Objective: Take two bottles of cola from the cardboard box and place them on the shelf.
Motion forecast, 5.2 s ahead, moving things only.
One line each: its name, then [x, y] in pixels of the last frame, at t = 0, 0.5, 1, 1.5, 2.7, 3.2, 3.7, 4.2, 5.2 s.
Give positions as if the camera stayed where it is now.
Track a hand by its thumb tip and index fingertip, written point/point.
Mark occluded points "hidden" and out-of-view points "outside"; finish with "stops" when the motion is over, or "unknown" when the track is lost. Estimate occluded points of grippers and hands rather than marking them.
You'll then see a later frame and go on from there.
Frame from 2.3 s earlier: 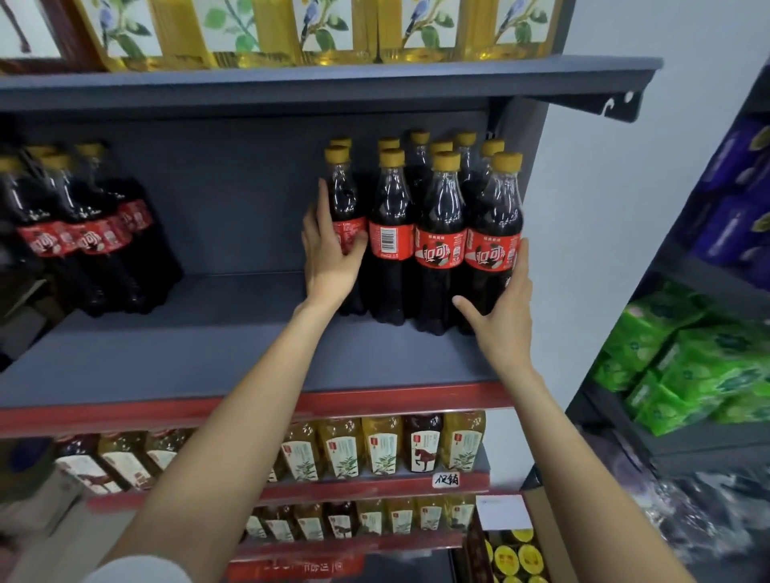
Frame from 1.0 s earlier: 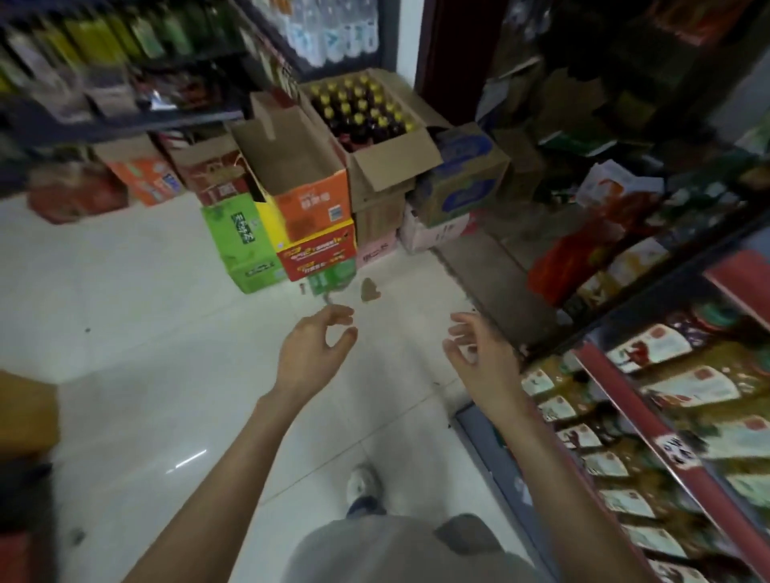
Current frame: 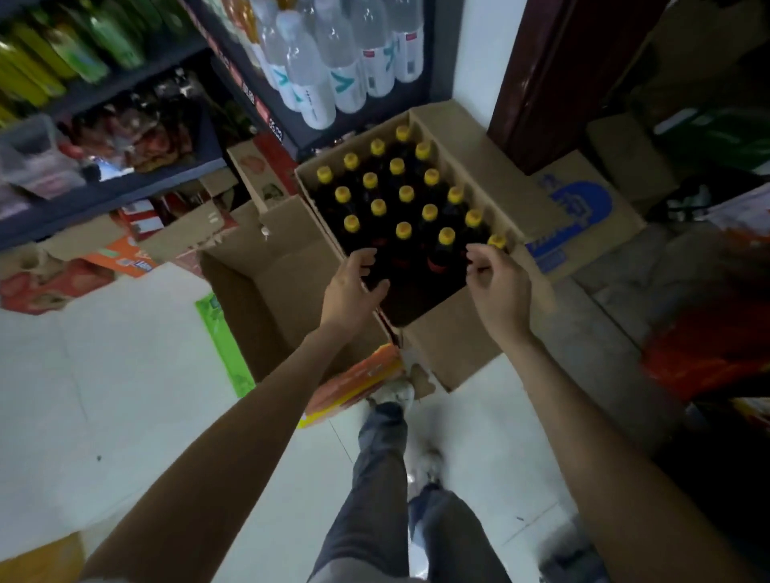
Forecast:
yellow-capped cola bottle: [404, 249] [402, 239] [397, 236] [449, 241] hidden hidden hidden hidden hidden
yellow-capped cola bottle: [443, 254] [439, 252] [447, 232] [566, 291] hidden hidden hidden hidden hidden
left hand: [383, 282]/[372, 253] [405, 249]/[398, 222] [408, 240]/[400, 224] [464, 212]/[476, 197] unknown
right hand: [471, 267]/[469, 248] [433, 260]/[441, 237] [431, 238]/[454, 223] [581, 293]/[630, 280] unknown

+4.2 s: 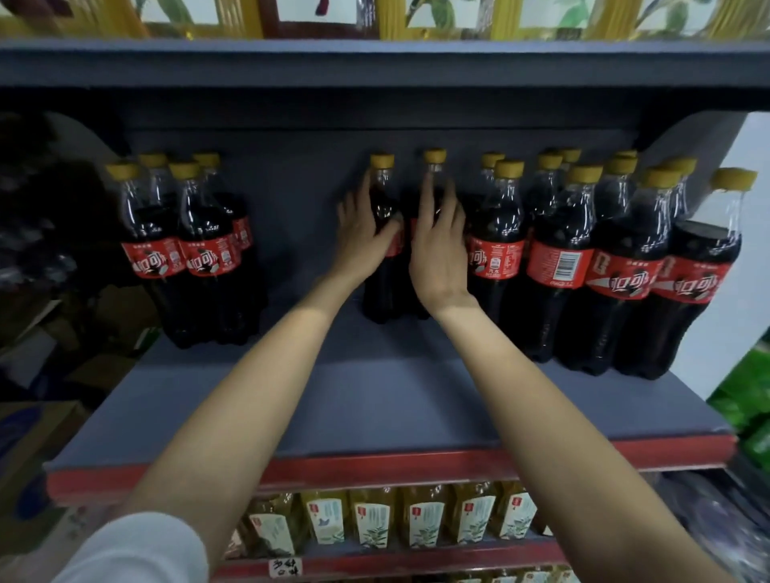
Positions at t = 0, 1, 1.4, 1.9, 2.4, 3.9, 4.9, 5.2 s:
yellow-capped cola bottle: [384, 240] [393, 224] stops
yellow-capped cola bottle: [431, 228] [455, 160] stops
left hand: [395, 217]/[364, 173] [338, 271]/[326, 236] outside outside outside outside outside outside
right hand: [424, 230]/[431, 175] [378, 277]/[382, 242] [16, 525]/[14, 504] outside outside outside outside outside

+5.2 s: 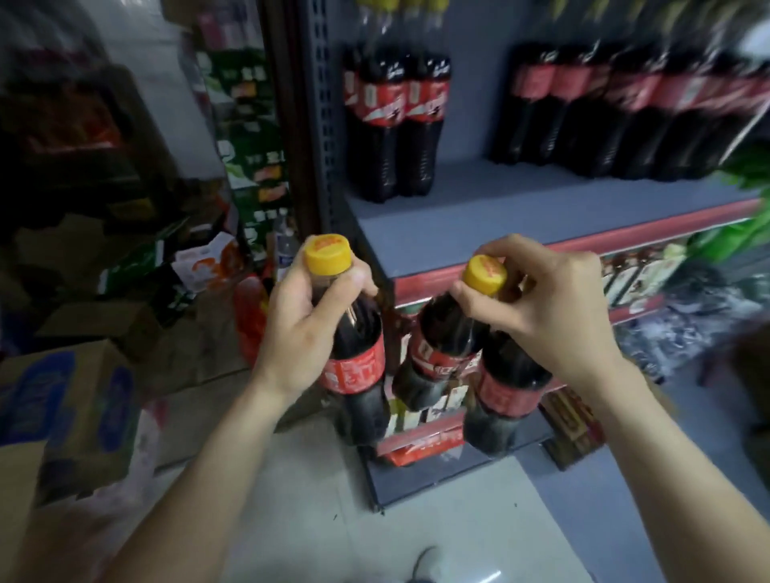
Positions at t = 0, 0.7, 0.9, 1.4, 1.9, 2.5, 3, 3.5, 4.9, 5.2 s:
yellow-capped cola bottle: [353, 349] [650, 79] [659, 79] [645, 91] [611, 95] [575, 91] stops
yellow-capped cola bottle: [443, 339] [753, 76] [750, 67] [695, 66] [669, 52] stops
yellow-capped cola bottle: [511, 379] outside outside [723, 95] [716, 93] [667, 88] stops
left hand: [361, 267]/[375, 270] outside outside/[669, 4] [697, 1]/[659, 14] [631, 117]/[601, 36] [594, 112]/[556, 67] [651, 105]/[623, 76] [461, 443]/[429, 427] outside outside
right hand: [456, 280]/[477, 266] outside outside outside [703, 2]/outside [628, 118]/[681, 61] [693, 113]/[707, 85] [479, 366]/[463, 352] outside outside

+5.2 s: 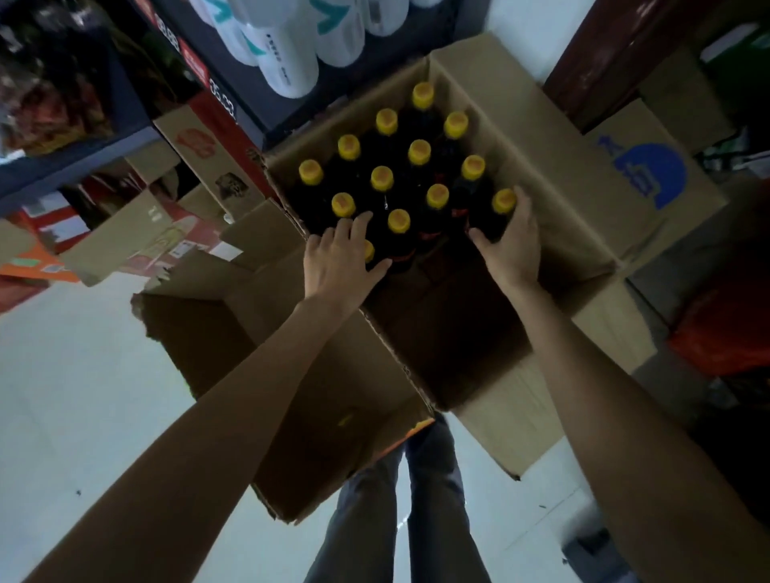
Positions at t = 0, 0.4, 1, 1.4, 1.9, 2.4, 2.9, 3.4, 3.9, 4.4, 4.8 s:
yellow-capped cola bottle: [367, 258] [372, 255] [372, 261] [451, 281] hidden hidden hidden hidden hidden hidden hidden
yellow-capped cola bottle: [496, 214] [481, 221] [496, 228] outside hidden hidden hidden hidden hidden hidden hidden
left hand: [387, 253]/[363, 206] [391, 250]/[376, 210] [380, 265]/[361, 236] [481, 247]/[482, 217] unknown
right hand: [472, 228]/[516, 186] [464, 220]/[485, 201] [467, 237]/[507, 213] outside unknown

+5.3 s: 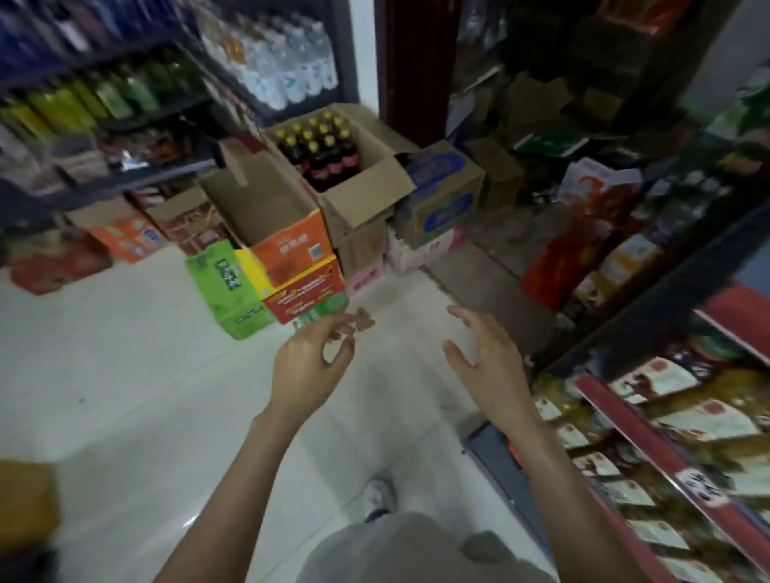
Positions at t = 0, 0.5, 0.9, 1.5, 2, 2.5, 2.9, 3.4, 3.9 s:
yellow-capped cola bottle: hidden [316, 168] [316, 168] [314, 162] [314, 162] [302, 141] [298, 92] [308, 122] [357, 240]
yellow-capped cola bottle: hidden [333, 164] [333, 164] [333, 164] [341, 162] [340, 148] [345, 88] [365, 146] [389, 296]
yellow-capped cola bottle: [348, 158] [348, 158] [348, 158] [348, 158] [352, 154] [350, 141] [363, 83] [384, 137] [437, 268]
left hand: [352, 338]/[357, 325] [307, 224]/[295, 217] [303, 150]/[297, 145] [316, 159]/[309, 151] [317, 153]/[313, 151] [307, 130]/[305, 128] [299, 77]/[301, 78] [314, 91]/[319, 99] [392, 208]/[379, 211]
right hand: [444, 340]/[445, 308] [365, 220]/[365, 206] [340, 140]/[341, 130] [323, 156]/[335, 145] [327, 147]/[330, 151] [333, 126]/[337, 124] [347, 62]/[342, 39] [368, 106]/[364, 82] [408, 242]/[406, 208]

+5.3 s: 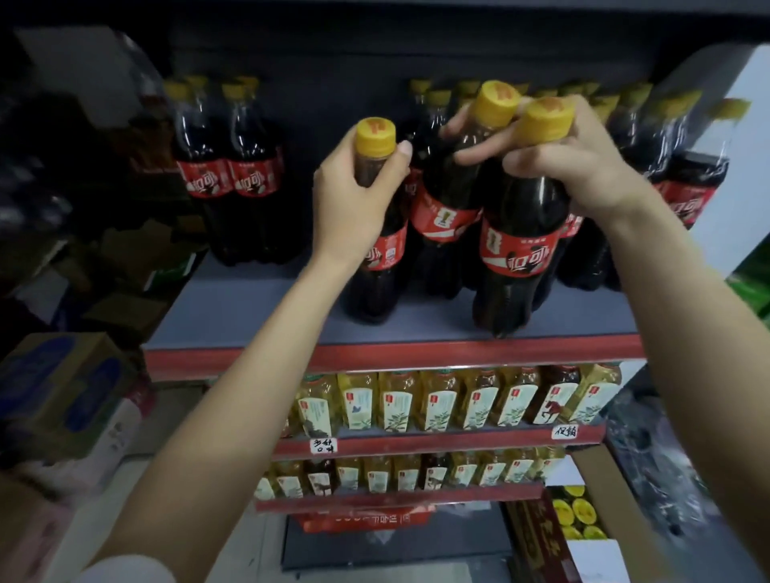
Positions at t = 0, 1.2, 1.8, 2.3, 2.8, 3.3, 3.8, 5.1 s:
yellow-capped cola bottle: [378, 228] [410, 220] [426, 215] hidden hidden hidden hidden hidden
yellow-capped cola bottle: [521, 228] [501, 214] [517, 209] hidden hidden hidden hidden hidden
left hand: [403, 143]/[397, 154] [436, 197]/[397, 172] [465, 200]/[374, 167] [98, 463]/[112, 444] outside outside outside outside
right hand: [495, 167]/[455, 158] [497, 112]/[510, 129] [508, 188]/[520, 160] [226, 396]/[222, 361] outside outside outside outside

